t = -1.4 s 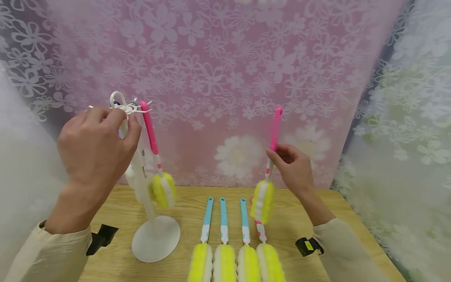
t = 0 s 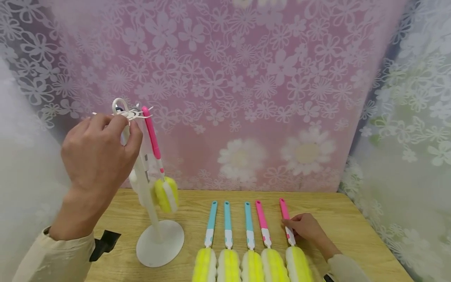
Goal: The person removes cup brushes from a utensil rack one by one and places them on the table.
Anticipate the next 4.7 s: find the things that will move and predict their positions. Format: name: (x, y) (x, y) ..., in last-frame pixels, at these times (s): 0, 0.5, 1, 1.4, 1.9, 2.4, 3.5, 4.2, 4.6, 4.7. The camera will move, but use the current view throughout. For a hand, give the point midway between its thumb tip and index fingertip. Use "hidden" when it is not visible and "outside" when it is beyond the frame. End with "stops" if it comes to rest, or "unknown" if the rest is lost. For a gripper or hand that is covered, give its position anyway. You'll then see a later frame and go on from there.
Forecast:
pink-handled yellow sponge brush: (159, 161) (159, 161) (159, 161) (159, 161) (159, 161) (159, 161) (139, 172) (166, 166) (240, 157) (253, 156)
left hand: (132, 122) (131, 122) (129, 124) (130, 121) (121, 126) (133, 121) (130, 121) (123, 124) (117, 130) (117, 129)
right hand: (289, 224) (284, 226) (288, 225) (298, 219) (285, 207) (237, 193) (154, 161) (181, 154) (247, 145) (259, 145)

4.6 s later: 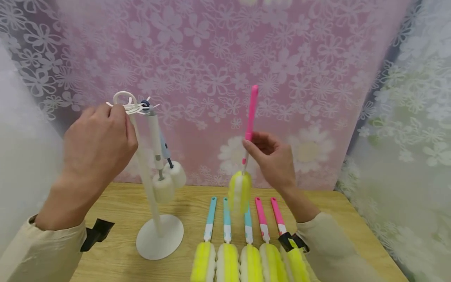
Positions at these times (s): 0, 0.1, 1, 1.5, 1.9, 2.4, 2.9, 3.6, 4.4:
pink-handled yellow sponge brush: (247, 152) (259, 152) (317, 227) (308, 235) stops
left hand: (125, 123) (125, 123) (133, 125) (133, 123) (134, 120) (133, 121) (134, 118) (142, 116) (138, 117)
right hand: (250, 142) (263, 142) (316, 206) (307, 219) (304, 222) (303, 224) (308, 219) (300, 197) (197, 170)

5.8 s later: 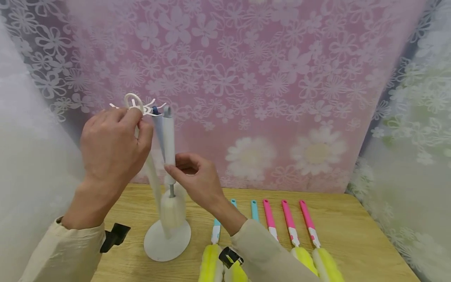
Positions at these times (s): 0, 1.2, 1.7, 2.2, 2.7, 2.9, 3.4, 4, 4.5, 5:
white-handled white sponge brush: (170, 166) (344, 164) (357, 211) (346, 236) (341, 242) (340, 242) (341, 243) (339, 237) stops
white utensil rack: (156, 187) (162, 186) (162, 185) (165, 186) (163, 187) (162, 186) stops
left hand: (145, 120) (142, 118) (147, 118) (154, 116) (155, 117) (155, 117) (157, 116) (157, 116) (153, 117) (147, 118)
right hand: (174, 165) (342, 164) (354, 196) (341, 222) (334, 231) (333, 230) (337, 229) (329, 206) (274, 189) (211, 175)

